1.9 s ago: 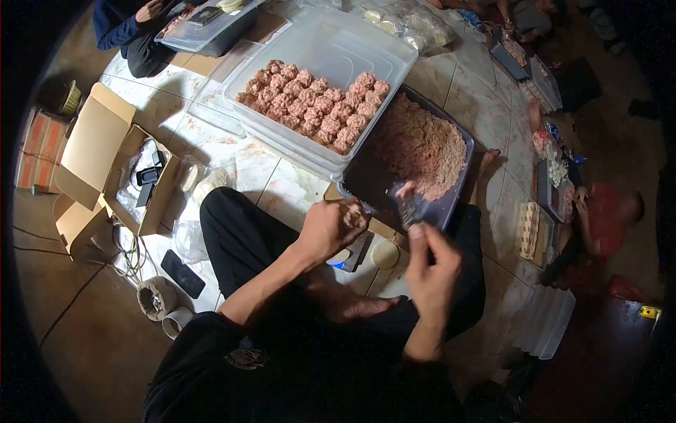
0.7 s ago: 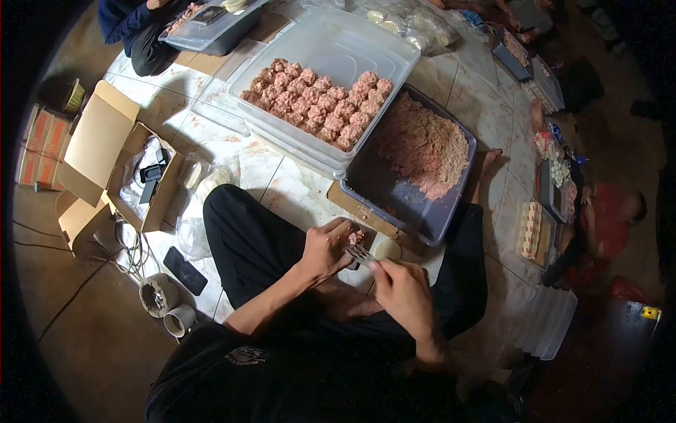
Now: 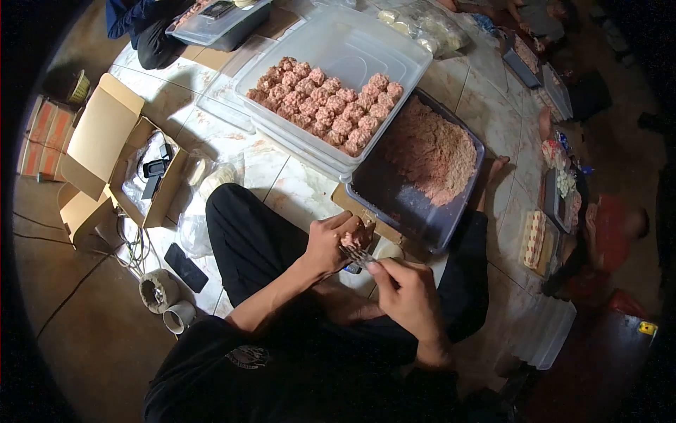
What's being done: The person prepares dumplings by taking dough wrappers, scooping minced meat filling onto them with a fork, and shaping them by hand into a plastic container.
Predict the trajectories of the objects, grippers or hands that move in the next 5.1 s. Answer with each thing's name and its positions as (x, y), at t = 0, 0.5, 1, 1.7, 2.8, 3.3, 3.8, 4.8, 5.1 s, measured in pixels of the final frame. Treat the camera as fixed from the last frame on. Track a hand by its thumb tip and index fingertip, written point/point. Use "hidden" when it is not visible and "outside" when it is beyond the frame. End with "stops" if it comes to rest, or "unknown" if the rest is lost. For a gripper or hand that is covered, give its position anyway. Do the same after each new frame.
metal fork with blue handle: (363, 258) (449, 176) (397, 254) (409, 244) (411, 211) hidden hidden hidden hidden
meat dumpling in dough wrapper: (350, 240) (349, 215) (364, 225) (356, 215) (351, 236) (351, 238) stops
meat dumpling in dough wrapper: hidden hidden hidden hidden (387, 262) (320, 210) (315, 221) (317, 204) (319, 206)
left hand: (365, 239)/(353, 232) (377, 236)/(368, 223) (377, 246)/(372, 233) (381, 217)/(369, 201) (354, 245)/(358, 229) (333, 206)/(348, 215) (327, 227)/(329, 213) (333, 203)/(335, 201) (326, 202)/(334, 197)
right hand: (382, 260)/(386, 266) (452, 185)/(453, 183) (410, 263)/(415, 263) (421, 260)/(426, 255) (391, 264)/(398, 262) (382, 210)/(391, 204) (433, 183)/(432, 184) (412, 185)/(412, 187) (411, 184)/(411, 186)

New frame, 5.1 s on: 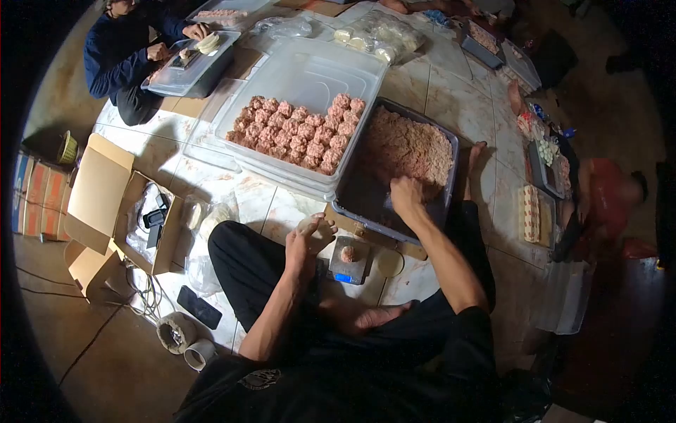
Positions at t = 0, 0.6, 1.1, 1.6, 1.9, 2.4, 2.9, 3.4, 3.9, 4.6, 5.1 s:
metal fork with blue handle: hidden (372, 237) (352, 234) (361, 237) (371, 220) (374, 223) (377, 225) (406, 221) (393, 265) (394, 270) (417, 239)
meat dumpling in dough wrapper: (309, 226) (338, 220) (328, 226) (320, 229) (344, 253) (312, 240) (324, 226) (337, 235) (344, 241) (346, 239) (337, 228)
left hand: (315, 222)/(322, 216) (351, 211)/(351, 209) (287, 207)/(332, 213) (290, 209)/(330, 214) (332, 231)/(355, 238) (326, 242)/(323, 232) (333, 234)/(332, 220) (349, 243)/(337, 222) (371, 249)/(350, 230) (377, 251)/(356, 232) (367, 243)/(351, 227)
right hand: (394, 189)/(394, 191) (383, 241)/(381, 236) (354, 247)/(354, 244) (368, 237)/(372, 232) (360, 233)/(363, 235) (373, 173)/(378, 171) (380, 225)/(385, 228) (396, 241)/(391, 236) (381, 265)/(378, 255) (387, 263)/(384, 261) (415, 253)/(415, 252)

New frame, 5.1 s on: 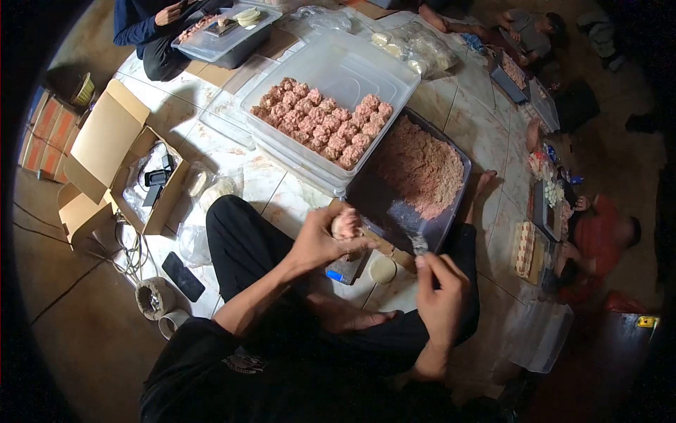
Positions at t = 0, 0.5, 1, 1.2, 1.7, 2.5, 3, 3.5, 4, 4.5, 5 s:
metal fork with blue handle: (420, 250) (432, 247) (411, 248) (388, 250) (416, 215) hidden hidden hidden hidden hidden hidden
meat dumpling in dough wrapper: (345, 252) (345, 252) (345, 252) (345, 252) (345, 252) (349, 172) (352, 101) (346, 102) (341, 104) stops
meat dumpling in dough wrapper: (346, 223) (360, 232) (353, 236) (357, 243) (325, 195) (317, 237) (340, 251) (340, 259) (348, 178) (358, 78) (356, 96)
left hand: (373, 243)/(360, 225) (374, 248)/(360, 235) (372, 260)/(363, 247) (368, 253)/(362, 241) (356, 210)/(339, 215) (339, 243)/(329, 241) (347, 258)/(342, 235) (306, 217)/(308, 225) (307, 220)/(308, 227) (307, 218)/(311, 223) (336, 236)/(333, 235)
right hand: (420, 262)/(419, 261) (431, 252)/(428, 255) (405, 261)/(409, 266) (390, 268)/(391, 269) (417, 228)/(417, 232) (358, 253)/(354, 241) (349, 103)/(345, 90) (324, 94)/(341, 96) (331, 268)/(331, 251) (352, 82)/(356, 76) (375, 98)/(378, 86)

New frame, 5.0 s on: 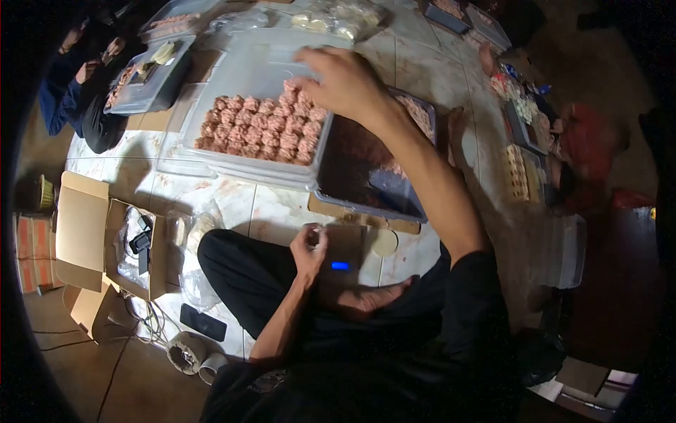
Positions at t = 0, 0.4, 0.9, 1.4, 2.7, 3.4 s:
metal fork with blue handle: hidden (371, 179) hidden hidden (350, 161) (340, 225)
round dough wrapper: hidden hidden (382, 243) (317, 235) (304, 220) (319, 223)
left hand: (324, 230)/(322, 230) (387, 256)/(383, 250) (369, 237)/(371, 235) (305, 217)/(322, 214) (282, 207)/(307, 199) (280, 213)/(311, 210)
right hand: (306, 83)/(305, 70) (377, 189)/(378, 184) (369, 154)/(370, 161) (355, 153)/(355, 149) (357, 168)/(359, 166) (351, 237)/(351, 234)

